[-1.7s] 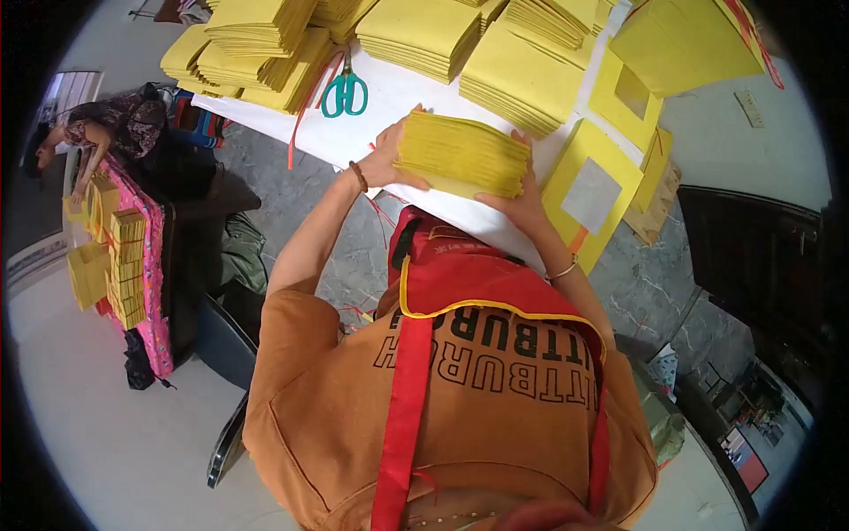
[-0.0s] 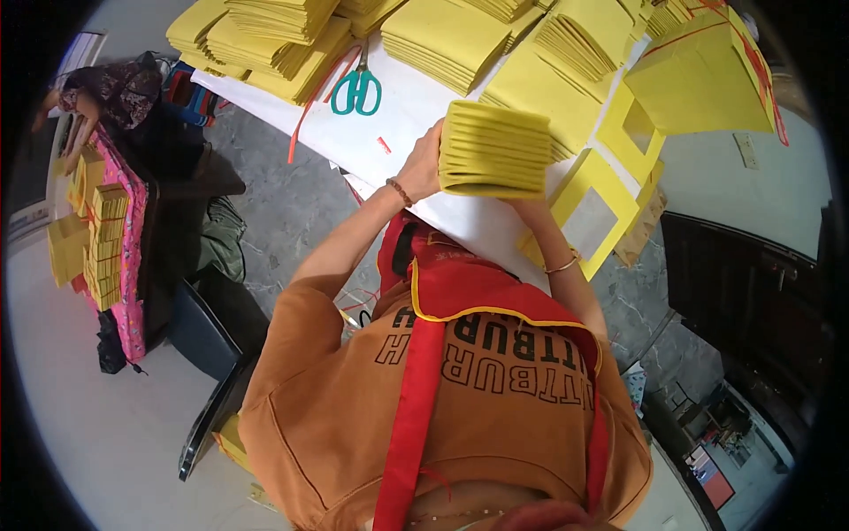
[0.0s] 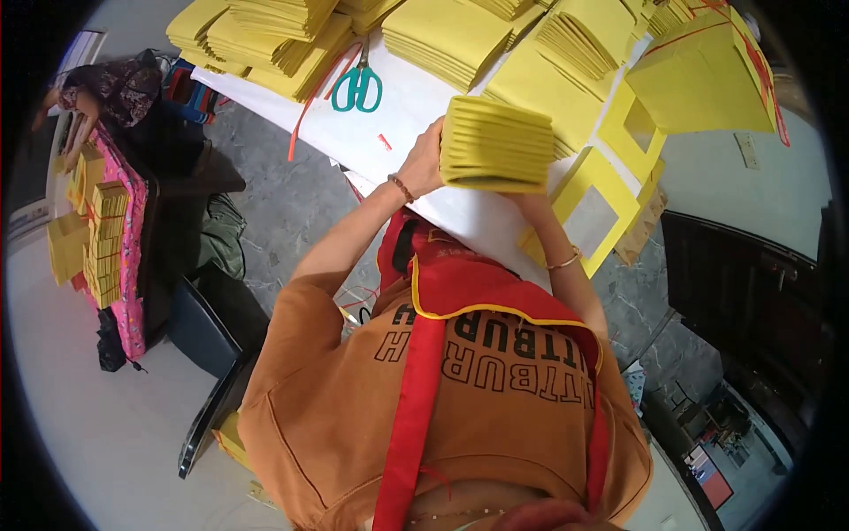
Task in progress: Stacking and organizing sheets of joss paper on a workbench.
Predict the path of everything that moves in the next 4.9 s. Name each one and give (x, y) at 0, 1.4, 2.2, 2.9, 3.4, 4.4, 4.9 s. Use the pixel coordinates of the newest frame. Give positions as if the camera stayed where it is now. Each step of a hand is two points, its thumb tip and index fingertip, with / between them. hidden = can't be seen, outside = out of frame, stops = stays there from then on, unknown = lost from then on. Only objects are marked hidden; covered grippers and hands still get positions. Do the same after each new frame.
stack of folded yellow joss paper: (496, 145) (608, 248) (610, 249) (582, 223) (574, 217) (564, 103) (631, 28)
left hand: (476, 179)/(458, 113) (600, 245)/(601, 193) (590, 234)/(616, 192) (589, 239)/(594, 209) (576, 253)/(578, 201) (548, 93)/(528, 19) (614, 8)/outside

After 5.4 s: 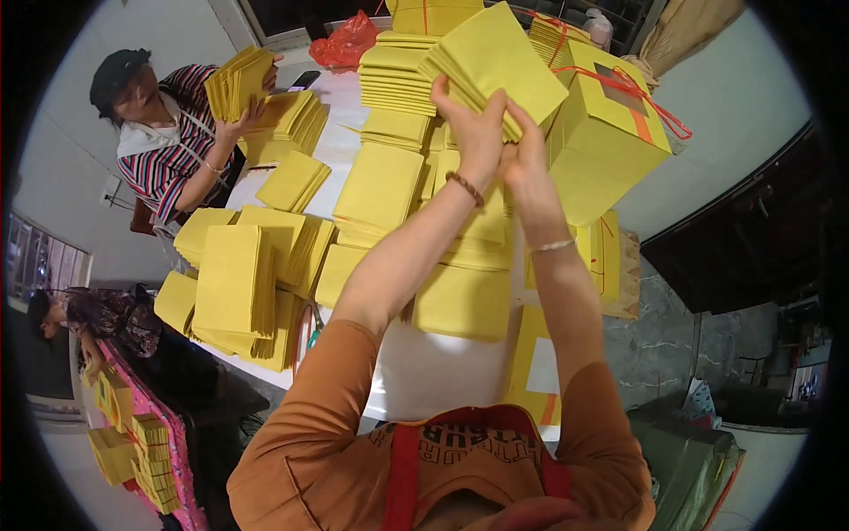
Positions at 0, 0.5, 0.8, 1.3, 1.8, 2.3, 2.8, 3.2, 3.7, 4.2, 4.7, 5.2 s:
stack of folded yellow joss paper: (495, 69) (506, 67) (502, 80) (495, 83) (498, 89) (497, 93) (497, 93) (503, 94) (477, 97) (477, 97) hidden hidden
left hand: (500, 96)/(449, 77) (507, 104)/(476, 69) (502, 114)/(470, 86) (492, 120)/(465, 99) (482, 89)/(492, 68) (466, 101)/(466, 76) (468, 102)/(470, 75) (474, 91)/(489, 56) (527, 301)/(525, 269) (505, 366)/(501, 345) (513, 380)/(504, 353) (513, 417)/(528, 402)
right hand: (508, 104)/(497, 103) (528, 83)/(516, 83) (520, 90)/(514, 92) (516, 89)/(516, 96) (515, 86)/(515, 98) (538, 82)/(519, 83) (550, 93)/(531, 88) (544, 100)/(540, 95) (586, 263)/(582, 241) (587, 350)/(587, 336) (566, 373)/(576, 350) (558, 394)/(556, 385)

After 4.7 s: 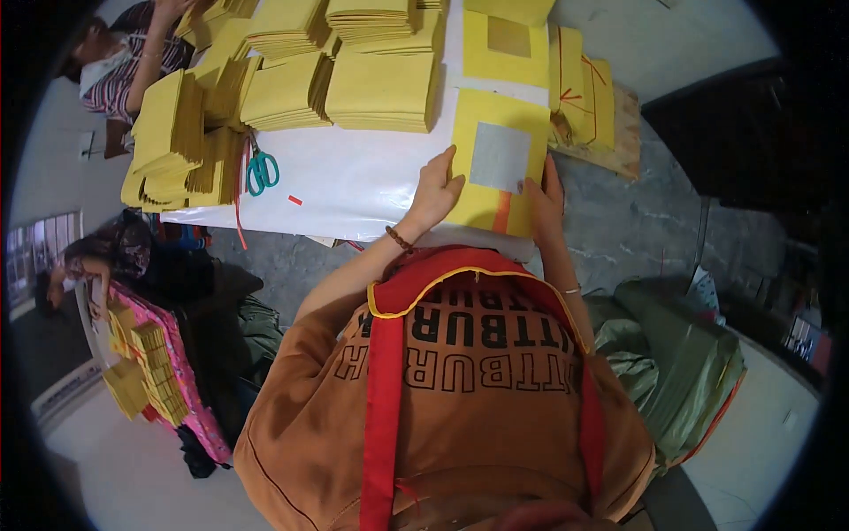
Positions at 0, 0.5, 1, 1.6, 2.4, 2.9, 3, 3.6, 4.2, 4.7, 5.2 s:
yellow joss paper bundle with silver foil: (499, 159) (497, 159) (499, 160) (498, 157) (499, 159) (495, 191) (495, 184) (493, 169) (496, 168) (497, 174) (383, 177)
left hand: (462, 181)/(451, 153) (465, 225)/(480, 205) (473, 199)/(470, 195) (470, 194)/(468, 194) (455, 197)/(474, 173) (444, 214)/(463, 207) (454, 203)/(459, 197) (458, 166)/(450, 161) (498, 205)/(506, 169) (498, 198)/(514, 171) (393, 206)/(400, 169)
right hand: (530, 176)/(543, 155) (521, 203)/(519, 193) (538, 192)/(519, 194) (545, 188)/(520, 190) (521, 204)/(521, 195) (519, 232)/(517, 216) (518, 226)/(517, 209) (521, 191)/(532, 171) (508, 212)/(523, 183) (545, 192)/(532, 179) (550, 175)/(544, 167)

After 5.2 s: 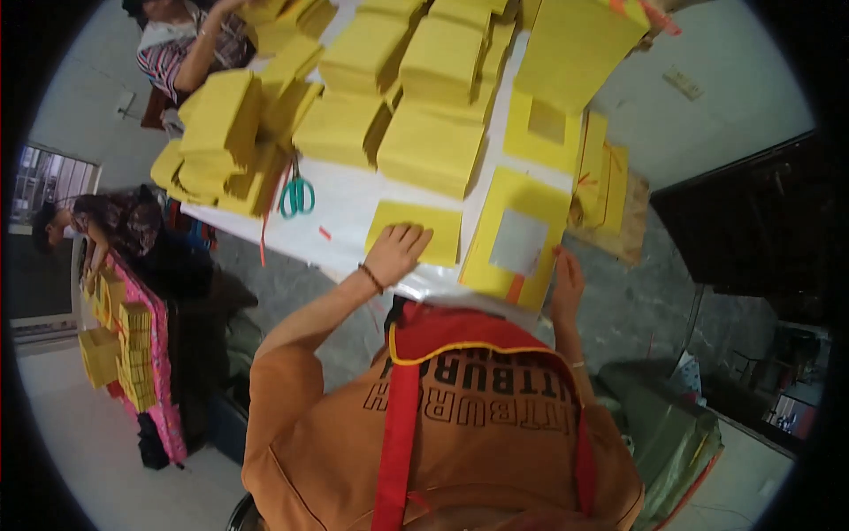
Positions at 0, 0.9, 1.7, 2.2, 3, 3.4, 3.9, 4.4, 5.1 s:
yellow joss paper bundle with silver foil: (517, 240) (515, 239) (516, 238) (517, 236) (517, 237) (519, 237) (508, 265) (507, 251) (508, 247)
left hand: (415, 261)/(430, 229) (480, 289)/(493, 279) (486, 265)/(483, 266) (487, 261)/(484, 262) (485, 263)/(484, 265) (480, 279)/(492, 258) (463, 281)/(476, 279) (481, 251)/(465, 257) (476, 237)/(465, 218)
right hand: (562, 257)/(558, 248) (531, 272)/(532, 262) (552, 261)/(537, 259) (564, 265)/(538, 256) (557, 264)/(537, 256) (528, 278)/(534, 263) (531, 305)/(531, 291) (537, 268)/(538, 257) (534, 260)/(546, 243)

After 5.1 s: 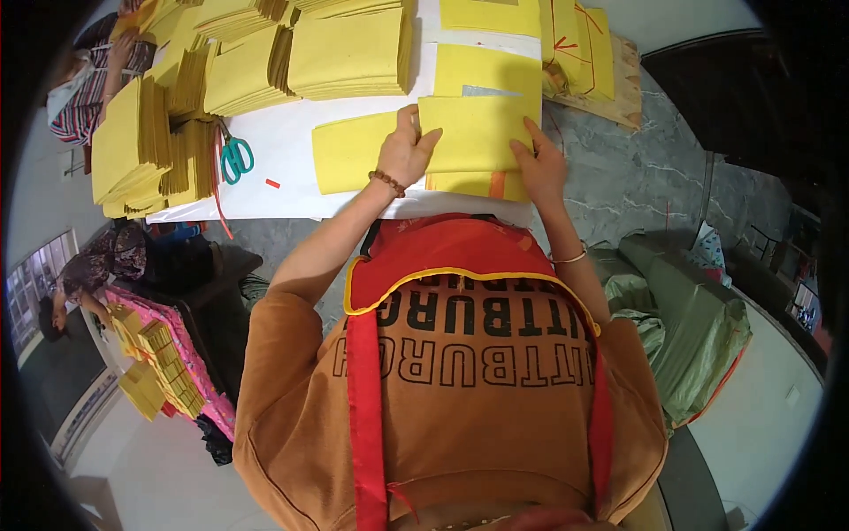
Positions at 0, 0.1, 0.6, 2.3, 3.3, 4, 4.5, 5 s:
yellow joss paper bundle with silver foil: (478, 134) (479, 135) (479, 136) (365, 153) stops
yellow joss paper bundle with silver foil: (490, 72) (490, 72) (490, 72) (490, 72) (486, 117) stops
left hand: (435, 132)/(419, 114) (443, 138)/(427, 105) (492, 163)/(492, 125) (389, 187)/(391, 154) (464, 175)/(462, 168) (460, 165)/(456, 166) (459, 161)/(458, 163) (444, 159)/(459, 139)
right hand: (514, 143)/(524, 121) (514, 145)/(527, 123) (500, 167)/(519, 134) (531, 150)/(524, 139) (532, 143)/(518, 139) (531, 143)/(519, 142) (527, 170)/(518, 144) (520, 158)/(518, 137)

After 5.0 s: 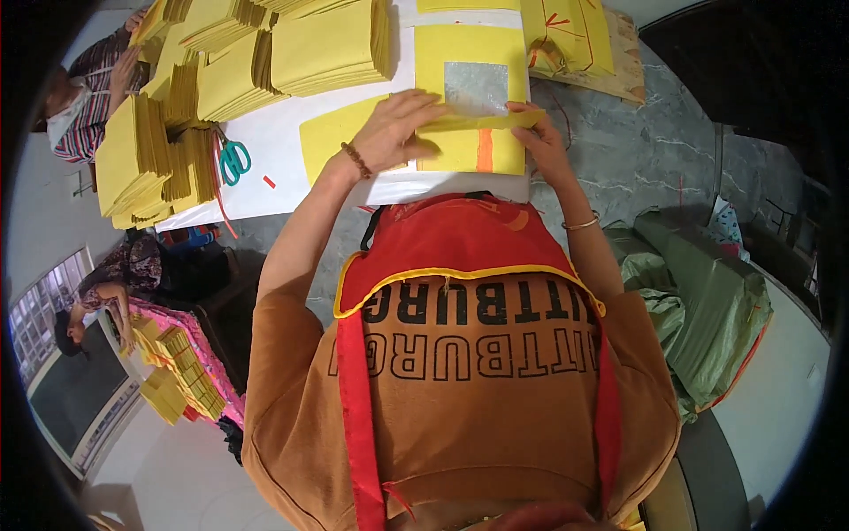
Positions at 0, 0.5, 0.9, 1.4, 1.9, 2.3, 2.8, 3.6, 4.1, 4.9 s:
yellow joss paper bundle with silver foil: (474, 92) (481, 124) (476, 117) (476, 115) (474, 118) (469, 117) (347, 138) (338, 127) (328, 126) (328, 126)
yellow joss paper bundle with silver foil: hidden (470, 53) (470, 53) (470, 53) (470, 53) (470, 53) (470, 53) (470, 53) (470, 53) (473, 95)
left hand: (433, 139)/(446, 117) (436, 147)/(439, 136) (436, 135)/(428, 117) (448, 120)/(443, 77) (496, 160)/(496, 111) (482, 146)/(496, 112) (359, 160)/(364, 125) (359, 161)/(352, 124) (408, 155)/(408, 123) (455, 147)/(453, 146)
right hand: (514, 133)/(509, 111) (521, 162)/(517, 148) (515, 132)/(523, 113) (512, 130)/(522, 106) (502, 147)/(517, 116) (514, 147)/(512, 120) (560, 124)/(542, 113) (543, 125)/(529, 118) (507, 138)/(507, 121) (520, 116)/(506, 118)

